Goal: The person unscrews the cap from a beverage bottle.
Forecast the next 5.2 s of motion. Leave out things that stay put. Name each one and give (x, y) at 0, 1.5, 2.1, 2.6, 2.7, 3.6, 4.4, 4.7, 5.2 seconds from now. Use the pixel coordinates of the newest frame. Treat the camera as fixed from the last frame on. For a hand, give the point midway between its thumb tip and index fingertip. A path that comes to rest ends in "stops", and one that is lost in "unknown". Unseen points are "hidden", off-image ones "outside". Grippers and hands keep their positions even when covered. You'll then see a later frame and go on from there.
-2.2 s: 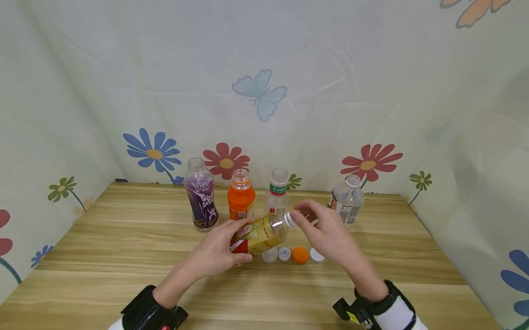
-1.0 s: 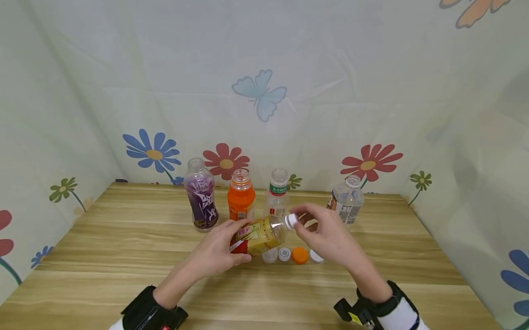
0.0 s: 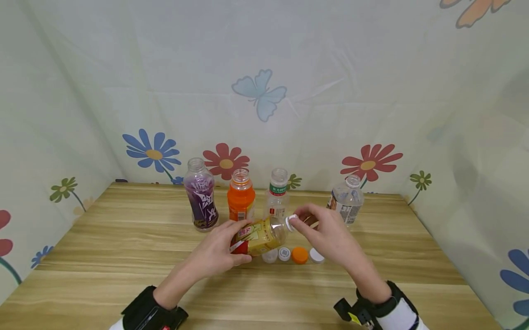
small white bottle cap: (293, 222) (294, 223) (309, 217) (317, 228) (319, 233) (329, 251) (329, 255) stops
right hand: (295, 217) (298, 222) (309, 216) (316, 226) (319, 232) (331, 246) (330, 250) (323, 245) (291, 228)

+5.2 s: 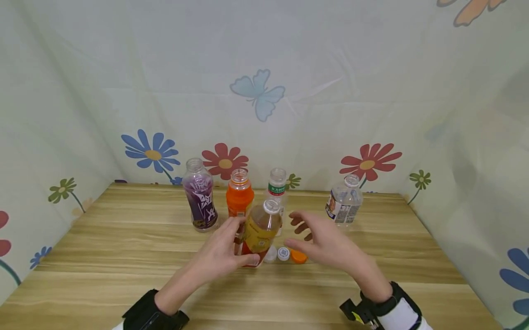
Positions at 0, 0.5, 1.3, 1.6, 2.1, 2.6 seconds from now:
plastic bottle with yellow and red label: (260, 233) (266, 237) (278, 229) (287, 224) (303, 217) (306, 211)
right hand: (290, 228) (276, 225) (286, 217) (297, 210) (311, 203) (315, 200)

